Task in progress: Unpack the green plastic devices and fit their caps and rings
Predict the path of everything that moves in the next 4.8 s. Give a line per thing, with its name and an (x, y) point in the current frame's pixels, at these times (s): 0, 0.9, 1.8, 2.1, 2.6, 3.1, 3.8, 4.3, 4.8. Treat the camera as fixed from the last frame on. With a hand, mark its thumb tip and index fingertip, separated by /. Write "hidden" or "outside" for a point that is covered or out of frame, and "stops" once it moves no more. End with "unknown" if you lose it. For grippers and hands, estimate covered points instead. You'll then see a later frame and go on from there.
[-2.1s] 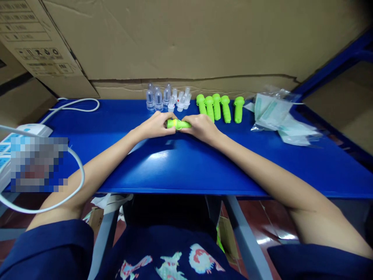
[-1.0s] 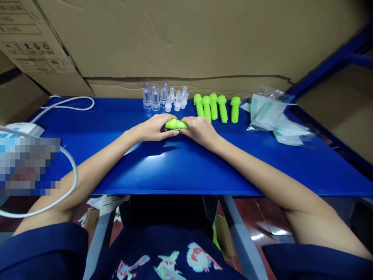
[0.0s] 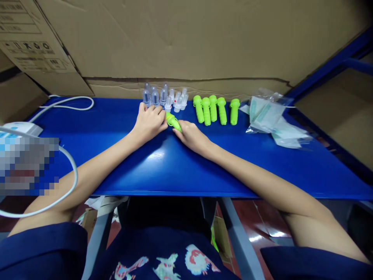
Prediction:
green plastic device: (173, 121) (195, 109) (192, 106) stops
green plastic device: (199, 108) (199, 108) (194, 98) (167, 121) (189, 111) (188, 111) (181, 119) stops
yellow ring: (168, 124) (161, 120) (158, 122) stops
left hand: (166, 120)/(166, 119) (158, 122)/(157, 125) (164, 117)/(162, 114) (173, 127)/(172, 115) (181, 120)/(179, 111) (182, 118)/(178, 115) (173, 124)/(174, 120) (169, 123)/(175, 118) (177, 127)/(176, 129)
right hand: (174, 130)/(174, 128) (194, 119)/(197, 103) (197, 110)/(201, 107) (183, 123)/(176, 120) (190, 116)/(182, 112) (191, 115)/(182, 113) (188, 119)/(180, 117) (187, 121)/(181, 117) (190, 121)/(180, 120)

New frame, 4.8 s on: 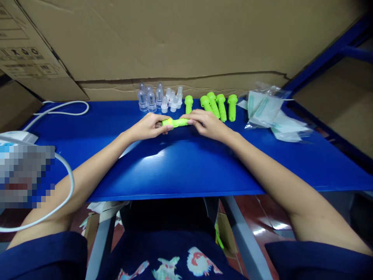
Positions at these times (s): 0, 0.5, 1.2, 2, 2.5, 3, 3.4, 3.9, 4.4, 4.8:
green plastic device: (175, 123) (174, 123) (172, 120) (171, 113) (167, 116) (167, 114) (185, 100) (192, 105) stops
green plastic device: (206, 103) (206, 103) (206, 103) (206, 103) (206, 103) (206, 103) (206, 103) (206, 103) (198, 101) (151, 122)
yellow ring: (170, 122) (169, 123) (167, 117) (164, 110) (161, 112) (161, 113) (159, 108) (163, 121) (157, 124) (157, 124)
left hand: (174, 128)/(174, 129) (169, 129)/(171, 123) (162, 125)/(170, 119) (162, 116)/(162, 113) (160, 116)/(160, 117) (158, 117)/(157, 120) (154, 114)/(152, 117) (163, 122)/(157, 125) (163, 118)/(157, 119) (171, 126)/(171, 113)
right hand: (188, 120)/(178, 120) (187, 122)/(179, 121) (180, 125)/(178, 120) (181, 122)/(180, 115) (178, 125)/(177, 118) (186, 117)/(179, 112) (201, 104)/(195, 108) (195, 112)/(197, 107) (203, 109)/(208, 100) (177, 120)/(171, 117)

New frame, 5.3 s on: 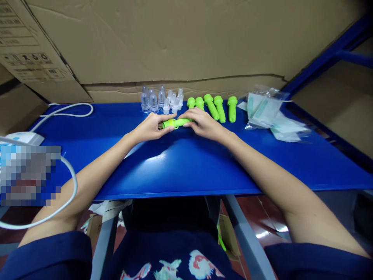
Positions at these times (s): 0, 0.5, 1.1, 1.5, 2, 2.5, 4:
green plastic device: (176, 123) (172, 116) (175, 118) (171, 123) (163, 116) (152, 110) (163, 119)
left hand: (177, 130)/(178, 118) (179, 122)/(172, 112) (174, 123)/(166, 115) (175, 129)/(167, 120) (172, 131)/(160, 124) (175, 121)/(160, 122) (173, 129)/(158, 125)
right hand: (184, 123)/(178, 122) (174, 131)/(168, 111) (177, 126)/(173, 112) (179, 128)/(175, 118) (172, 112)/(173, 121) (178, 108)/(179, 116) (176, 122)/(176, 118)

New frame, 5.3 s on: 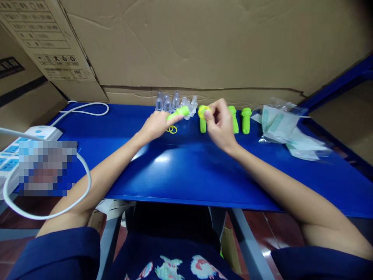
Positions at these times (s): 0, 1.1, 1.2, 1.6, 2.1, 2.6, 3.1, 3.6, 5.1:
green plastic device: (178, 114) (220, 120) (218, 120) (218, 121) (219, 114) (219, 118) (222, 118) stops
green plastic device: (227, 116) (227, 116) (227, 116) (227, 116) (228, 116) (228, 116) (229, 116) (214, 113) (203, 135)
yellow ring: (205, 112) (171, 144) (172, 143) (190, 159) (182, 145) (175, 133) (173, 129) hidden hidden
left hand: (185, 117)/(169, 128) (179, 147)/(182, 127) (179, 141)/(180, 125) (185, 137)/(188, 130) (185, 138)/(191, 137) (176, 125)/(179, 119) (177, 128)/(180, 125) (184, 125)/(184, 111) (184, 135)/(188, 134)
right hand: (201, 110)/(203, 114) (211, 110)/(219, 106) (209, 113)/(217, 107) (209, 108)/(214, 107) (210, 113)/(217, 100) (207, 116)/(214, 104) (223, 112)/(226, 110) (213, 120)/(210, 114) (197, 135)/(196, 137)

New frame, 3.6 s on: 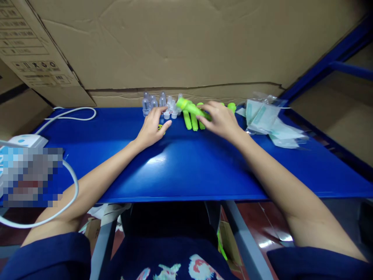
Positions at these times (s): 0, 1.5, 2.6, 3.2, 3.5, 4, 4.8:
green plastic device: (192, 109) (179, 131) (175, 121) (191, 112) (216, 102) (207, 109) (207, 109)
green plastic device: (221, 111) (221, 111) (221, 111) (221, 111) (219, 110) (218, 108) (175, 124)
yellow ring: (184, 104) hidden (164, 120) (165, 120) (166, 126) (171, 125) (171, 125)
left hand: (170, 123)/(169, 110) (171, 134)/(175, 132) (162, 123)/(160, 126) (163, 123)/(161, 127) (163, 128)/(161, 132) (166, 128)/(164, 130) (174, 132)/(175, 119)
right hand: (198, 117)/(196, 111) (183, 132)/(184, 134) (180, 126)/(183, 124) (195, 119)/(195, 111) (215, 115)/(219, 103) (217, 112)/(219, 109) (186, 126)/(179, 122)

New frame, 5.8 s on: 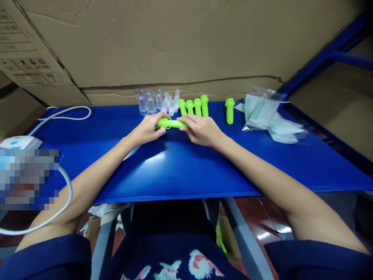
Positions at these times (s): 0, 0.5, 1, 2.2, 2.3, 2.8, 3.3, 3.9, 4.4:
green plastic device: (171, 124) (172, 127) (172, 124) (169, 119) (167, 118) (168, 118) (207, 84) (212, 107) (212, 107)
green plastic device: (230, 110) (230, 110) (230, 110) (230, 110) (230, 110) (230, 110) (230, 110) (230, 110) (226, 96)
yellow ring: (164, 122) (163, 121) (162, 121) (160, 115) (158, 114) (156, 115) (154, 112) (152, 116) (150, 119)
left hand: (163, 128)/(170, 119) (160, 128)/(169, 116) (166, 127)/(167, 116) (158, 120)/(157, 123) (157, 120)/(155, 123) (155, 119)/(152, 122) (150, 117)/(148, 120) (156, 120)/(166, 114) (147, 114)/(150, 111)
right hand: (181, 128)/(176, 120) (176, 134)/(173, 124) (179, 132)/(174, 122) (176, 129)/(173, 118) (175, 129)/(172, 117) (180, 126)/(172, 117) (218, 92)/(213, 92) (216, 109)/(215, 107) (221, 106)/(229, 96)

